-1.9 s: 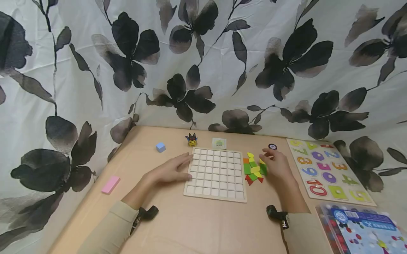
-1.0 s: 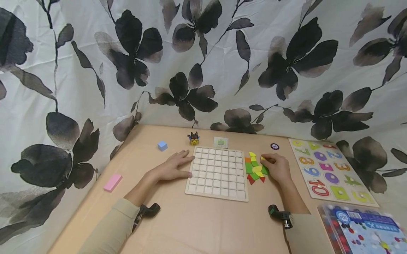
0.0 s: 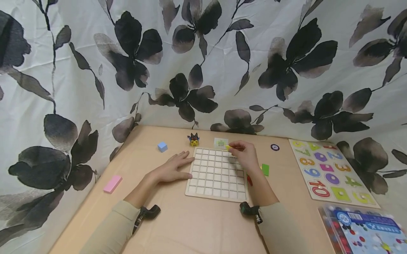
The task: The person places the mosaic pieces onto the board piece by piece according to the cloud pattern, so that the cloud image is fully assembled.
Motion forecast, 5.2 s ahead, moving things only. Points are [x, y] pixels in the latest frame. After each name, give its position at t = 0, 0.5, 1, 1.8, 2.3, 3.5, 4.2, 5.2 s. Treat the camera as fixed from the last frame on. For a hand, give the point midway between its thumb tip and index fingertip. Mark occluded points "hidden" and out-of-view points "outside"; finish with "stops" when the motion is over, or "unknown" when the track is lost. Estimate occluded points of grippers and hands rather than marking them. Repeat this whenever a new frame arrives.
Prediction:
yellow mosaic piece: [228, 147] [215, 153] [212, 157] stops
orange square mosaic piece: [248, 161] [248, 161] [248, 161] [248, 161] [248, 161] [248, 161] [248, 159] [237, 146]
right hand: [229, 147] [214, 152] [212, 155] [211, 156] [225, 147] [246, 158] [245, 159] [237, 146]

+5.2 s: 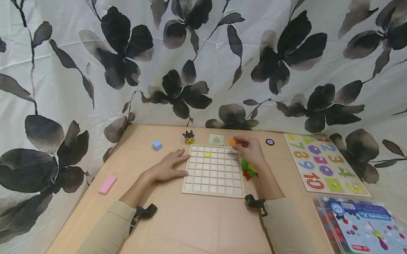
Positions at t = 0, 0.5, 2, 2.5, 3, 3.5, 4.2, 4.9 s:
orange square mosaic piece: [232, 143] [220, 146] [214, 155] stops
right hand: [232, 142] [220, 146] [214, 154] [229, 142] [245, 137] [246, 146] [246, 149] [247, 145]

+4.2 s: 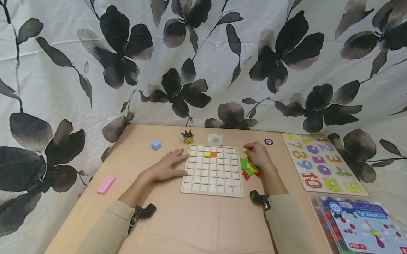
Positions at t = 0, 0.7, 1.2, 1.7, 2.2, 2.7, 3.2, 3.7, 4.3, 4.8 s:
yellow mosaic piece: [245, 150] [246, 147] [237, 145] [224, 150] [219, 154] stops
right hand: [244, 149] [246, 144] [236, 143] [223, 148] [217, 152] [217, 155] [219, 153] [233, 143] [248, 147] [248, 154]

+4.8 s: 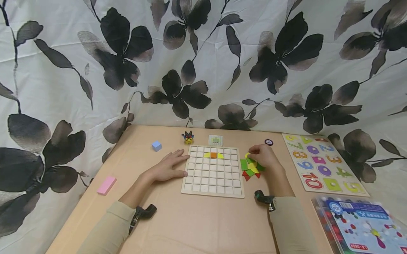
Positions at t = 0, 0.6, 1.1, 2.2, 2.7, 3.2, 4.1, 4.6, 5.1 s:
yellow mosaic piece: [247, 156] [247, 156] [245, 153] [216, 145] [203, 152] [200, 156] stops
right hand: [248, 154] [247, 154] [246, 153] [216, 145] [202, 151] [199, 156] [197, 157] [197, 157] [205, 148]

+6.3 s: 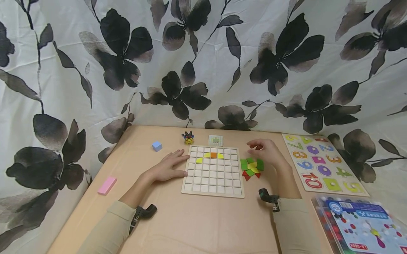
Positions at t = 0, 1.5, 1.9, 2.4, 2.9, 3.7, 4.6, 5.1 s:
green square mosaic piece: [250, 160] [250, 160] [248, 152] [222, 152] [208, 158] stops
right hand: [247, 148] [248, 159] [244, 152] [221, 151] [207, 159] [209, 157] [242, 153] [241, 161]

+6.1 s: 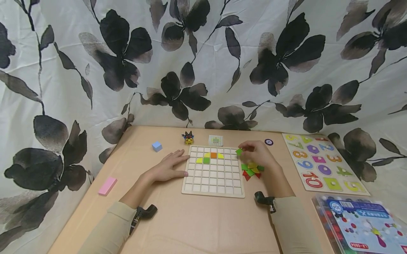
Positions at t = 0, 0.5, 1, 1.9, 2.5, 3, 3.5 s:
green square mosaic piece: [239, 152] [223, 155] [214, 160] stops
right hand: [239, 151] [223, 155] [214, 161] [215, 159] [236, 155] [242, 163] [242, 166]

